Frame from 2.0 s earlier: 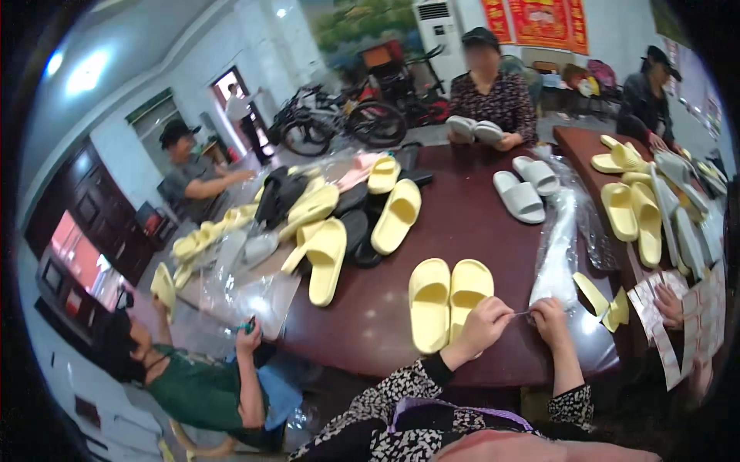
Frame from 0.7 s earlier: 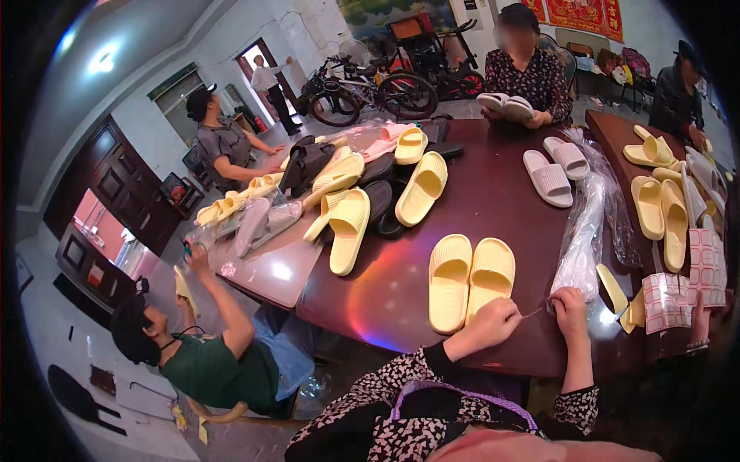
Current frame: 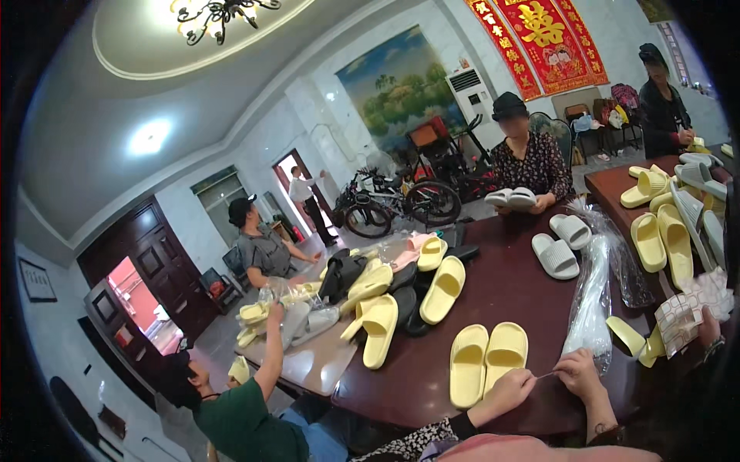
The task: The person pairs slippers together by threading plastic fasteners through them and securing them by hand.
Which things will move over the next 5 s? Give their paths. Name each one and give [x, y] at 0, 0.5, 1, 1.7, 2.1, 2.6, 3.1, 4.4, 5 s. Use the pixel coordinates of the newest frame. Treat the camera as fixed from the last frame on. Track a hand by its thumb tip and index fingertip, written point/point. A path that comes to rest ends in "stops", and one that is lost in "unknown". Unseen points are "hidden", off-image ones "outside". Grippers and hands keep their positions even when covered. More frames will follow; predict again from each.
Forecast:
thin plastic loop fastener: [545, 375] [549, 370] [547, 369] [544, 386] [525, 391] [500, 396] [474, 400] hidden [484, 414]
left hand: [533, 377]/[528, 380] [542, 370]/[536, 373] [534, 371]/[533, 372] [528, 397]/[527, 398] [500, 414]/[497, 418] [438, 420]/[434, 420] [426, 419]/[422, 422] [429, 400]/[426, 405] [473, 375]/[481, 363]
right hand: [557, 373]/[558, 369] [557, 373]/[557, 368] [564, 368]/[564, 365] [576, 356]/[572, 351] [575, 352]/[572, 344] [576, 355]/[575, 346] [589, 324]/[586, 313] [492, 366]/[474, 350] [488, 404]/[475, 395]

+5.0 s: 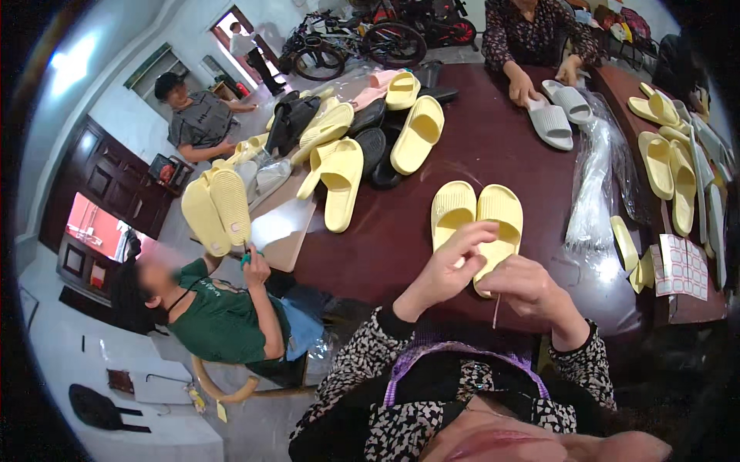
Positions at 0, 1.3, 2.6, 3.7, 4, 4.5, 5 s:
thin plastic loop fastener: [496, 307] [493, 237] [432, 215] hidden hidden hidden hidden
yellow slipper: [453, 219] [458, 230] [456, 231] [456, 225] [455, 229] [451, 235] [450, 225]
yellow slipper: [497, 234] [497, 241] [499, 236] [509, 246] [504, 245] [493, 243] [494, 234]
left hand: [480, 253]/[490, 239] [465, 270]/[464, 273] [460, 281]/[463, 276] [473, 276]/[476, 268] [474, 282]/[476, 273] [465, 289]/[462, 285] [458, 259]/[463, 255]
right hand: [499, 293]/[487, 282] [506, 246]/[509, 242] [514, 268]/[514, 265] [514, 274]/[511, 268] [514, 278]/[510, 271] [503, 285]/[502, 281] [493, 260]/[496, 259]

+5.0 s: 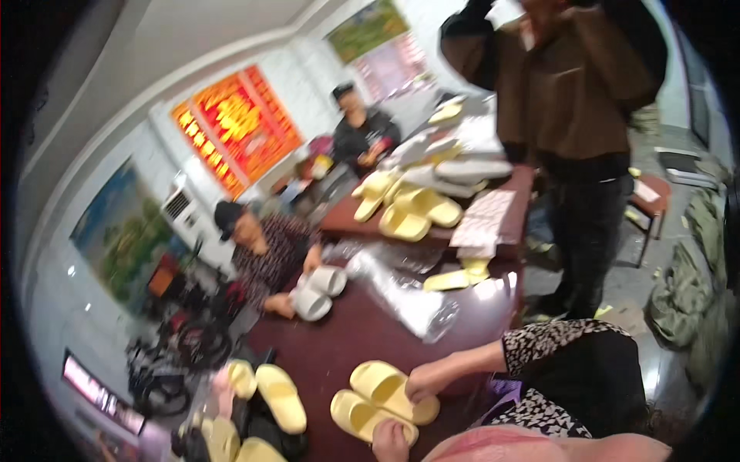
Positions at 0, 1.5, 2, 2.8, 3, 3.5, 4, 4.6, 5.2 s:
thin plastic loop fastener: hidden [406, 393] [390, 367] [365, 359] [353, 358] [353, 366] [354, 373] [361, 388] [361, 389]
yellow slipper: [368, 419] [374, 411] [370, 414] [373, 412] [375, 412] [371, 418] [377, 408] [397, 423] [404, 430]
yellow slipper: [394, 392] [397, 386] [397, 389] [397, 389] [397, 389] [397, 389] [397, 389] [418, 395] [422, 401]
left hand: [398, 428]/[396, 424] [395, 425]/[392, 424] [380, 410]/[378, 411] [381, 404]/[379, 404] [381, 404]/[378, 402] [381, 406]/[377, 401] [386, 402]/[379, 395] [362, 396]/[355, 388] [360, 393]/[363, 392]
right hand: [415, 402]/[416, 399] [417, 393]/[418, 390] [397, 366]/[391, 364] [366, 355]/[370, 344] [342, 357]/[344, 353] [332, 393]/[331, 389] [337, 363]/[340, 366] [367, 379]/[364, 380] [363, 377]/[360, 380]

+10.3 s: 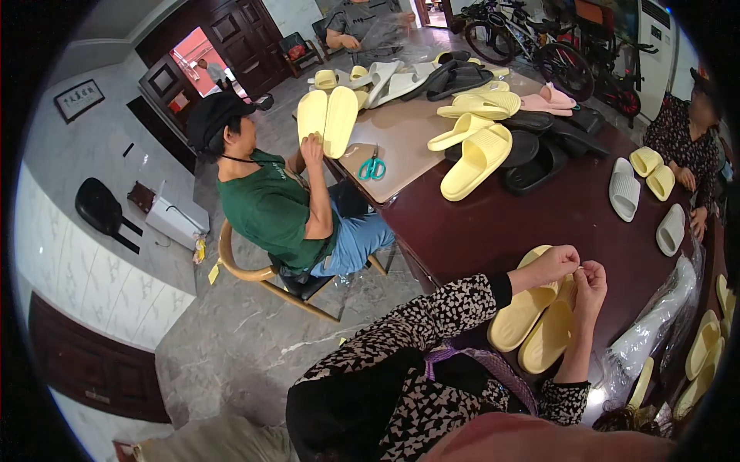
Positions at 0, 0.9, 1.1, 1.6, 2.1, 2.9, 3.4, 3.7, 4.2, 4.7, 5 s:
left hand: [577, 265]/[576, 266] [575, 262]/[574, 264] [578, 259]/[579, 260] [522, 13]/outside [557, 256]/[563, 246] [566, 265]/[569, 257] [572, 261]/[571, 259] [574, 264]/[574, 265] stops

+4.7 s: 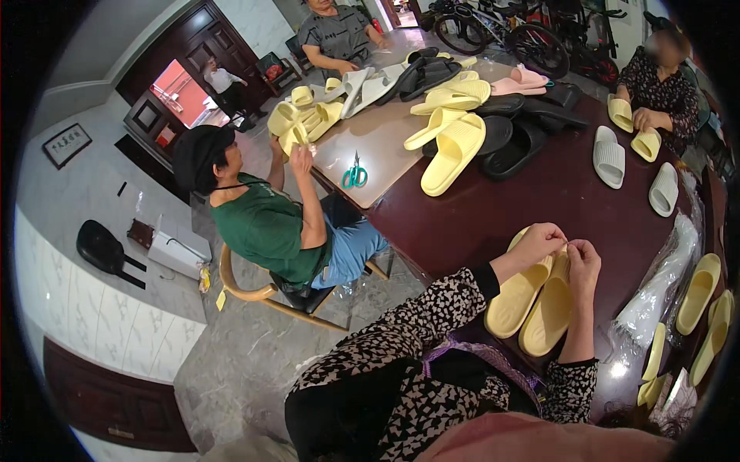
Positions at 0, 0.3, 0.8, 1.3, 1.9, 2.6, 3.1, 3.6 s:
left hand: [561, 243]/[563, 244] [562, 241]/[563, 242] [562, 241]/[563, 243] [561, 208]/[566, 189] unknown

